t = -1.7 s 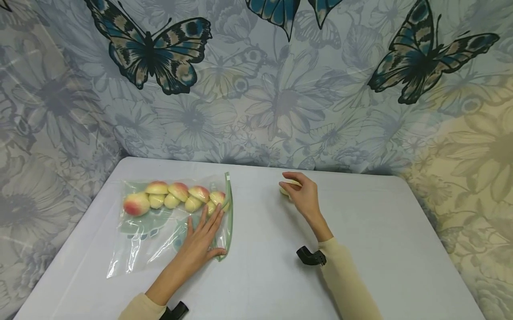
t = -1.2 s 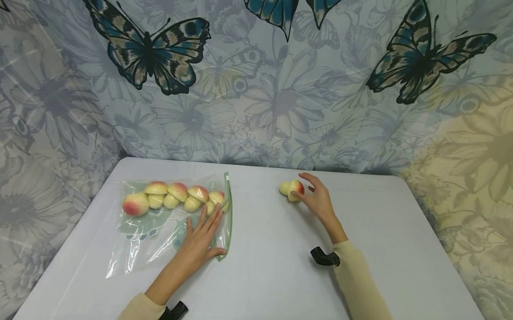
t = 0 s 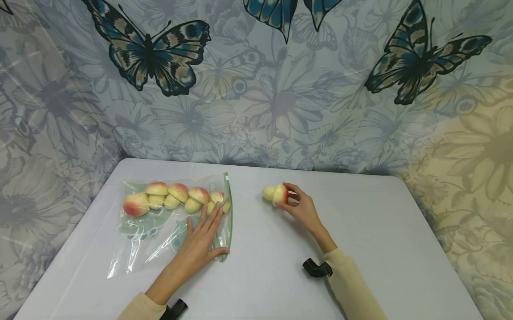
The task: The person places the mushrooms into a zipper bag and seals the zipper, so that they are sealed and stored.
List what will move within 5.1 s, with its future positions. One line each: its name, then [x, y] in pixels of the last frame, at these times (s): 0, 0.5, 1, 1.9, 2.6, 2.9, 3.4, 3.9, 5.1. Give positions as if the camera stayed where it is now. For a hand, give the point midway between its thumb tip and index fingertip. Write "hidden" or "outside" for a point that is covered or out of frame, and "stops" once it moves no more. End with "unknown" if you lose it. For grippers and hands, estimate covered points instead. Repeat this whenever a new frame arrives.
yellow toy mushroom with red-tipped cap: [277, 195] [256, 207] [246, 212] [231, 213] [226, 217] [226, 217] [226, 219] [222, 221] hidden
right hand: [287, 195] [268, 207] [257, 211] [242, 213] [241, 215] [240, 216] [238, 216] [233, 218] [233, 220]

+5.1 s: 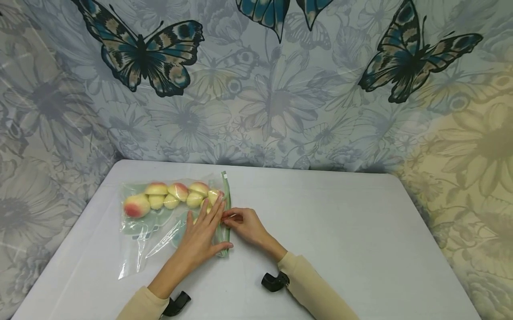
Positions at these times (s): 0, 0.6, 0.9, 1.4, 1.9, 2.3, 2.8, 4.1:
right hand: [229, 220] [235, 216] [239, 212] [248, 197] [248, 188] [245, 185] [241, 181] [232, 178]

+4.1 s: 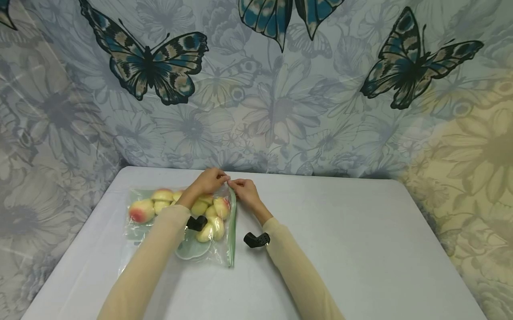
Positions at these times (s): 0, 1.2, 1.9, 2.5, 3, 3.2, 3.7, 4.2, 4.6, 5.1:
right hand: [235, 183] [237, 188] [236, 198] [237, 204] [238, 210] [238, 213] [240, 220] [240, 228] [242, 237] [242, 249]

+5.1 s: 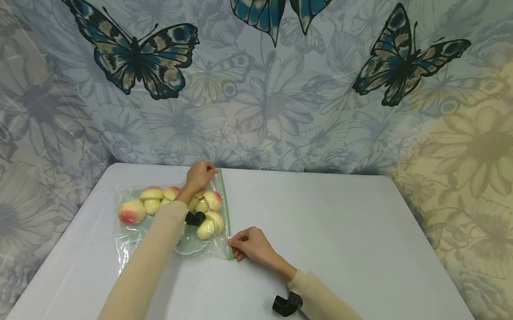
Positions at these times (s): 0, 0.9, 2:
yellow toy mushroom with red-tipped cap: [211, 225] [218, 229] [236, 229]
clear zipper bag with green seal: [175, 225] [182, 225] [199, 226]
left hand: [223, 171] [234, 172] [233, 175]
right hand: [235, 246] [242, 259] [256, 218]

